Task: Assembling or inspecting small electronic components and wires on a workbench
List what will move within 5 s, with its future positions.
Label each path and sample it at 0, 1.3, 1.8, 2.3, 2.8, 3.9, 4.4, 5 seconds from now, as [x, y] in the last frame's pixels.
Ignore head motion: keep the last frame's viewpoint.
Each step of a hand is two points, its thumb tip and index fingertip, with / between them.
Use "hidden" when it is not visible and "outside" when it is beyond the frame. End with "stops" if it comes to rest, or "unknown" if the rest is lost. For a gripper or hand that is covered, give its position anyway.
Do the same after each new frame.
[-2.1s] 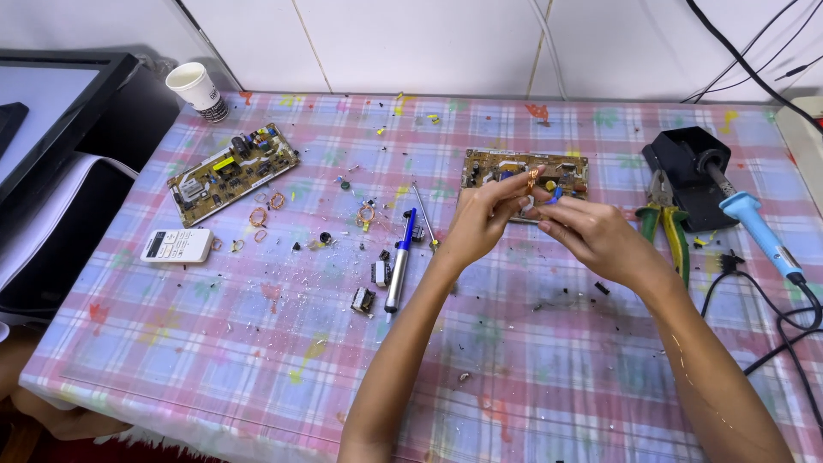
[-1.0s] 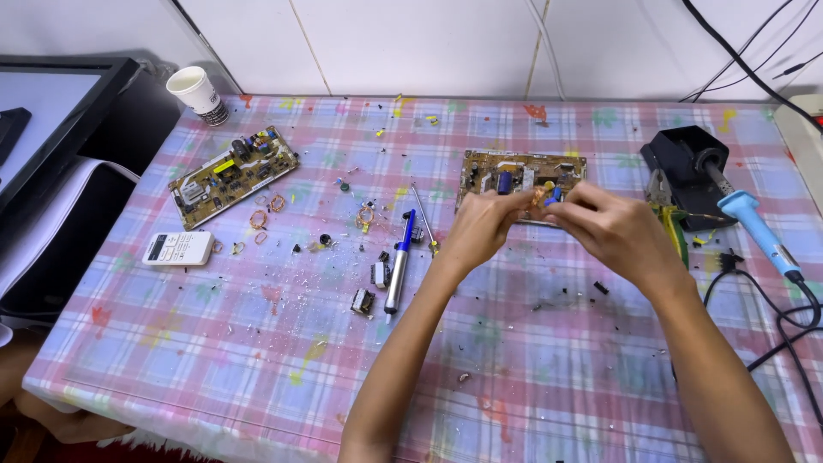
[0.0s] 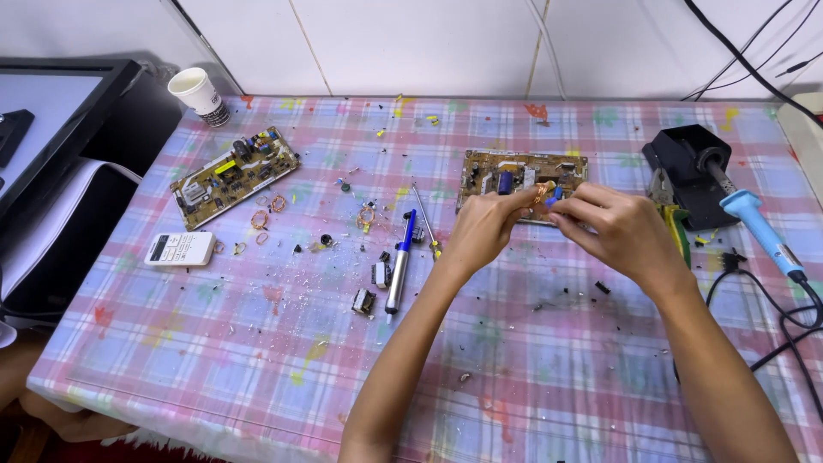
left hand: [522, 209]/[541, 189] [532, 216]/[553, 196] [543, 205]/[561, 204] [538, 194]/[556, 193] [552, 210]/[567, 200] [543, 201]/[546, 192] [544, 204]/[549, 198] [548, 206]/[555, 204]
right hand: [556, 215]/[557, 212] [567, 205]/[564, 204] [553, 203]/[548, 204] [561, 201]/[548, 190] [570, 196]/[562, 198] [555, 193]/[551, 192] [556, 195]/[552, 195] [563, 195]/[554, 197]

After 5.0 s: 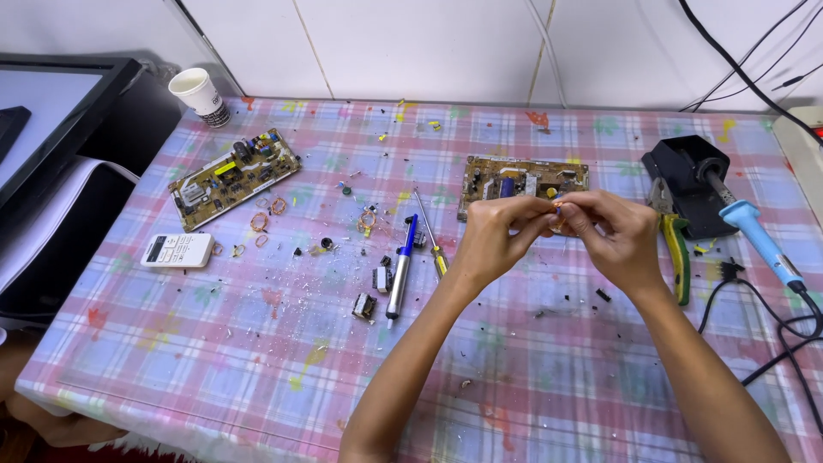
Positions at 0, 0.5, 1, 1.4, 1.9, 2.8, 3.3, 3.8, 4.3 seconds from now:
copper wire coil: [556, 206] [547, 204] [539, 206] [544, 204] [540, 211] [548, 214] [547, 218] [564, 224] [551, 216]
left hand: [552, 213]/[559, 211] [545, 212]/[543, 193] [537, 196]/[533, 199] [537, 190]/[537, 190] [534, 206]/[535, 205] [543, 212]/[545, 214] [546, 214]/[542, 215] [555, 220]/[550, 223] [545, 205]/[544, 205]
right hand: [567, 202]/[558, 204] [553, 211]/[550, 198] [542, 217]/[544, 203] [553, 210]/[553, 198] [553, 217]/[551, 201] [554, 225]/[554, 219] [556, 229]/[560, 217] [563, 217]/[563, 212] [550, 222]/[541, 208]

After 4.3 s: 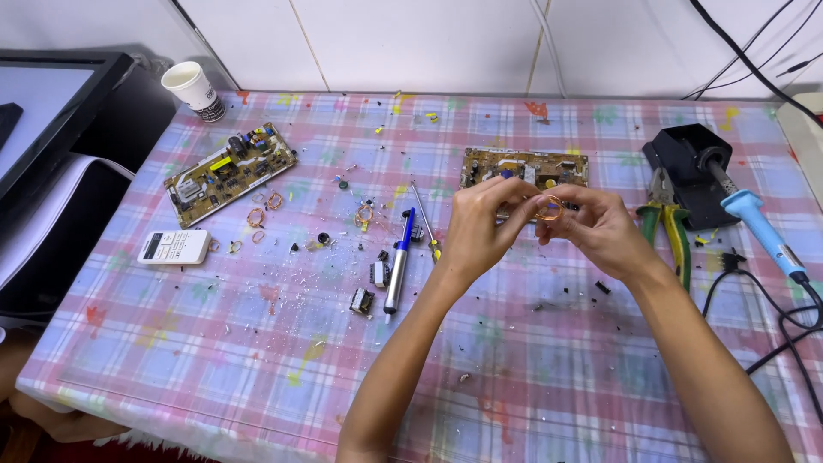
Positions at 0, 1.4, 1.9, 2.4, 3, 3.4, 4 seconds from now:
left hand: [542, 198]/[541, 197] [542, 194]/[546, 187] [549, 198]/[549, 192] [560, 209]/[555, 209] [552, 200]/[546, 201] [559, 205]/[559, 200] [548, 200]/[542, 200]
right hand: [549, 214]/[540, 200] [556, 199]/[564, 185] [563, 205]/[561, 196] [564, 220]/[572, 208] [558, 207]/[568, 179] [565, 203]/[566, 183] [564, 205]/[571, 172]

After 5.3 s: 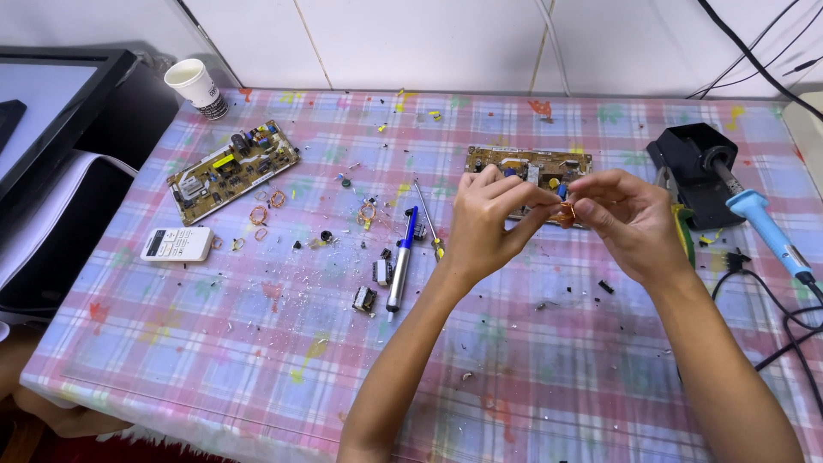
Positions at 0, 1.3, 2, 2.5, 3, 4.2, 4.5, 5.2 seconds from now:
copper wire coil: [564, 212] [560, 206] [560, 212] [554, 209] [549, 208] [469, 279] [471, 281] hidden
yellow-handled screwdriver: [430, 225] [430, 225] [430, 225] [430, 225] [430, 225] [434, 239] stops
left hand: [558, 203]/[550, 207] [551, 200]/[549, 203] [553, 206]/[551, 212] [541, 196]/[543, 205] [544, 206]/[542, 204] [448, 266]/[450, 262] [468, 277]/[464, 267] [454, 274]/[457, 272]
right hand: [580, 206]/[574, 190] [567, 213]/[569, 181] [576, 216]/[575, 184] [562, 210]/[564, 201] [556, 201]/[553, 203] [603, 287]/[601, 279] [591, 293]/[590, 285] [550, 317]/[546, 311]

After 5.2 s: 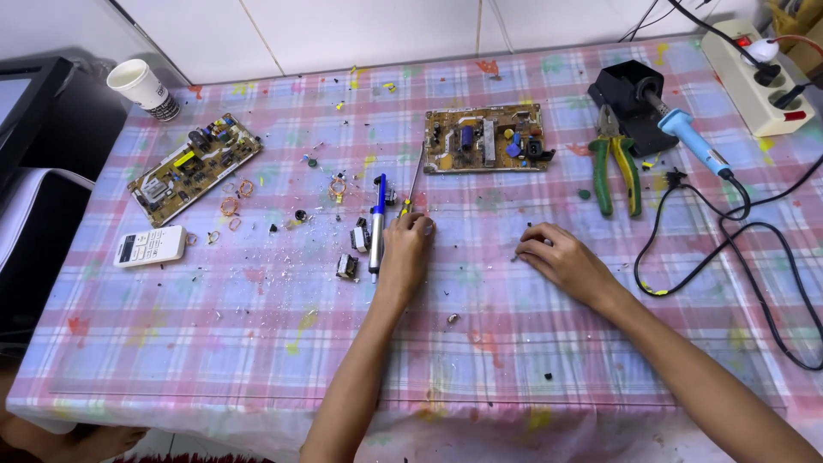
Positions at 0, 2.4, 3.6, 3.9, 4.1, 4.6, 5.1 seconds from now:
left hand: [429, 232]/[432, 229] [117, 350]/[110, 355] [505, 210]/[509, 207] [510, 213]/[519, 211] [513, 209]/[519, 208] [508, 213]/[511, 206] [514, 205]/[514, 191]
right hand: [521, 253]/[518, 250] [536, 110]/[527, 99] [517, 206]/[497, 189] [520, 205]/[516, 199] [514, 214]/[510, 211] [522, 203]/[521, 203] [514, 217]/[508, 217]

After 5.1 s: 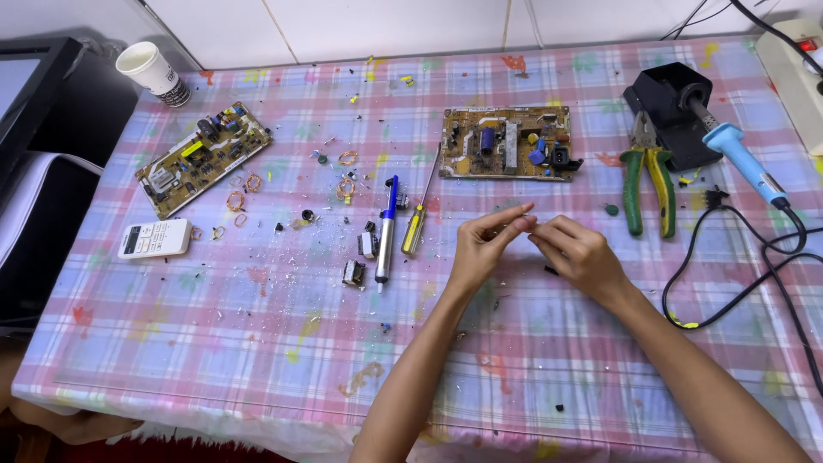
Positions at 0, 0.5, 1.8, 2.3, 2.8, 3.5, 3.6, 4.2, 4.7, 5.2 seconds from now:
left hand: [534, 221]/[536, 206] [544, 245]/[549, 236] [549, 237]/[559, 229] [535, 225]/[546, 222] [549, 239]/[553, 218] [525, 225]/[525, 203] [537, 231]/[536, 227] [506, 211]/[507, 181] [502, 210]/[505, 214] [518, 213]/[527, 192]
right hand: [533, 232]/[527, 232] [556, 215]/[555, 221] [563, 210]/[554, 212] [566, 201]/[558, 199] [556, 212]/[559, 212] [548, 223]/[546, 223] [561, 212]/[557, 215] [536, 227]/[527, 226] [561, 231]/[555, 249] [525, 233]/[520, 235]

